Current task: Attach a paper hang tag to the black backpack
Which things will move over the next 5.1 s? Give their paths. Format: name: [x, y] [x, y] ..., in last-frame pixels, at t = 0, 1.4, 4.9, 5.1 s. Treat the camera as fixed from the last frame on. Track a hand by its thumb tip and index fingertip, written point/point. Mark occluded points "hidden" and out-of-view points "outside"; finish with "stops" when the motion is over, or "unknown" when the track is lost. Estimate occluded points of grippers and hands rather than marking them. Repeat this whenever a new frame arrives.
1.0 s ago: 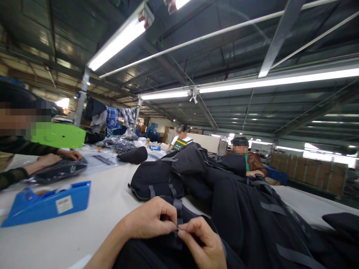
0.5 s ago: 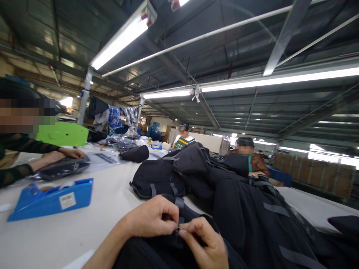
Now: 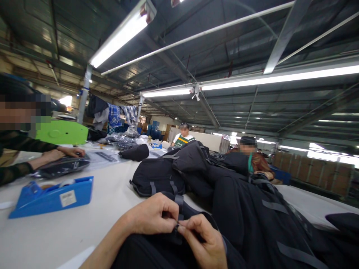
black backpack with gray straps: [165, 251] [180, 250] [224, 221] [204, 225]
paper hang tag: [175, 235] hidden [155, 205] [172, 194]
left hand: [169, 226]/[172, 232] [174, 233]/[186, 227] unknown
right hand: [181, 226]/[186, 236] [205, 210]/[201, 204] [254, 224]/[261, 224] [240, 217]/[238, 214]

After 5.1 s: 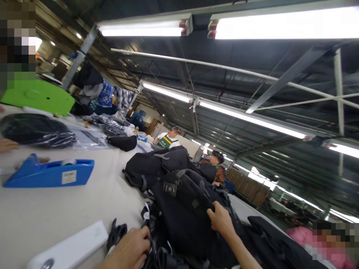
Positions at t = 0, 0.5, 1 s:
paper hang tag: [170, 189] [166, 189] [161, 196]
left hand: [140, 257]/[148, 262] [143, 253]/[147, 261] [143, 250]/[148, 254]
right hand: [211, 211]/[211, 209] [209, 213]/[210, 202] outside

